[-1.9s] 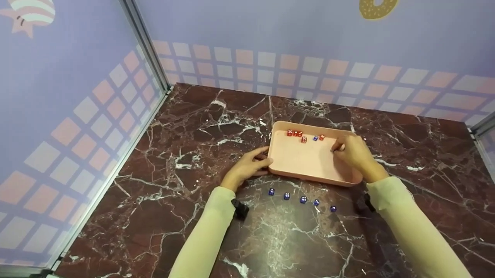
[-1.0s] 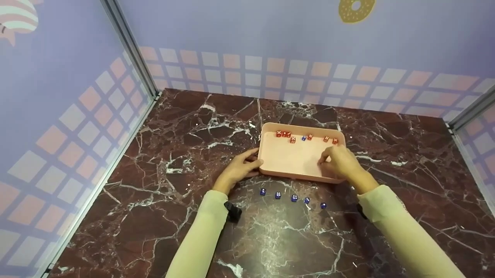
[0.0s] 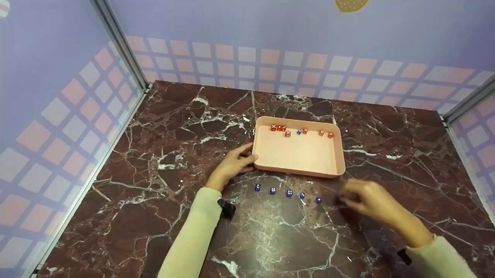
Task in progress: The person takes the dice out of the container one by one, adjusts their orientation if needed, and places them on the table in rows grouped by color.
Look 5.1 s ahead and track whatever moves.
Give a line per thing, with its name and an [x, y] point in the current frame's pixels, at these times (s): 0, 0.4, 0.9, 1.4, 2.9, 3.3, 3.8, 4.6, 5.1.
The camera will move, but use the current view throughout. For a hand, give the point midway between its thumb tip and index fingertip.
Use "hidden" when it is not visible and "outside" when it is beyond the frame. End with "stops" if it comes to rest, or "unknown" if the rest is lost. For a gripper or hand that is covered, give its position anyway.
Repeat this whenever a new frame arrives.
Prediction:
blue die: [299, 132] [299, 132] [299, 132] [299, 132] [299, 132] [299, 132] [298, 136] [315, 142] [347, 165]
right hand: [337, 194] [330, 197] [329, 198] [326, 191] [295, 129] [294, 129] [300, 135] [313, 141] [342, 163]

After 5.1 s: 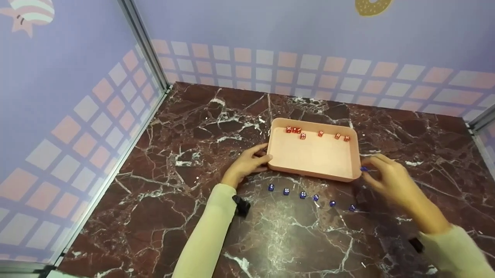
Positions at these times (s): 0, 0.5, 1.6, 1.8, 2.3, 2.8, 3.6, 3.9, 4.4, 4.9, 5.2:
blue die: [364, 168] [367, 208] stops
red die: [302, 136] [302, 136] [302, 136] [302, 136] [302, 136] [302, 136] [301, 139] [297, 147] [294, 155] [294, 154] [279, 172]
right hand: [358, 167] [366, 208] [362, 204] [359, 192] [323, 147] [303, 134] [298, 139] [294, 148] [292, 157] [288, 154] [274, 171]

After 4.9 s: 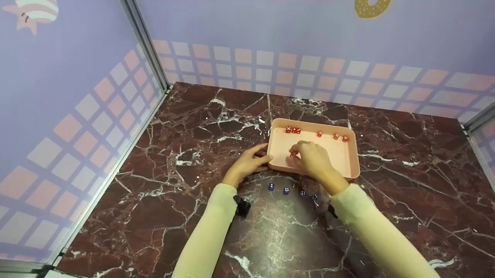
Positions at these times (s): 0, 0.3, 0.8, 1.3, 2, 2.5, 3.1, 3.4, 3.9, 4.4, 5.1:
red die: [294, 154] [279, 171] [268, 201] stops
red die: [288, 130] [288, 130] [288, 130] [288, 130] [288, 130] [288, 130] [288, 131] [292, 137] [299, 146] [303, 155] [298, 160]
right hand: [288, 153] [275, 170] [265, 199] [266, 197] [289, 143] [288, 129] [287, 132] [289, 138] [297, 147] [301, 158] [292, 158]

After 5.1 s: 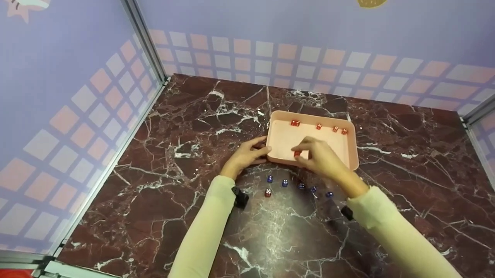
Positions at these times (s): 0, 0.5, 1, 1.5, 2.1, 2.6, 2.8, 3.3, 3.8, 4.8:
red die: [297, 153] [285, 188] [284, 197] stops
red die: [297, 124] [297, 124] [297, 124] [297, 124] [297, 124] [297, 124] [297, 124] [297, 124] [303, 132] [306, 162]
right hand: [291, 151] [280, 187] [279, 196] [279, 192] [296, 144] [294, 124] [294, 122] [296, 123] [300, 133] [300, 161]

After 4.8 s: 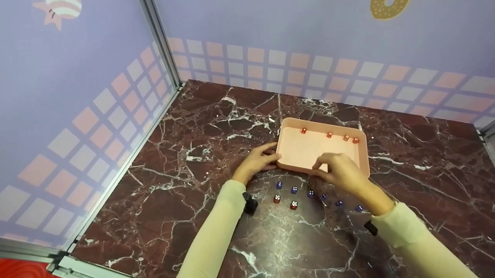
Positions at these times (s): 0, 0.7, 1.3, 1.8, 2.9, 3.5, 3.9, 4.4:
red die: [316, 170] [311, 206] stops
red die: [303, 130] [303, 130] [303, 130] [303, 130] [305, 130] [314, 140] [317, 145] [327, 161]
right hand: [310, 168] [308, 206] [303, 202] [306, 159] [301, 131] [312, 136] [316, 146] [325, 161]

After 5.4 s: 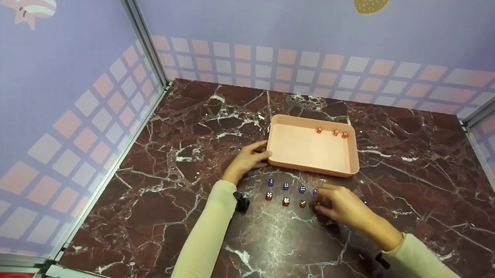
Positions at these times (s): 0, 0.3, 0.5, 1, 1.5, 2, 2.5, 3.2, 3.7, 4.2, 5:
red die: [319, 130] [319, 130] [319, 130] [319, 130] [319, 130] [319, 130] [319, 130] [324, 141] [327, 148] [330, 190] [333, 212]
right hand: [312, 201] [309, 206] [308, 206] [307, 198] [320, 147] [316, 131] [316, 130] [319, 143] [321, 147] [328, 189] [328, 213]

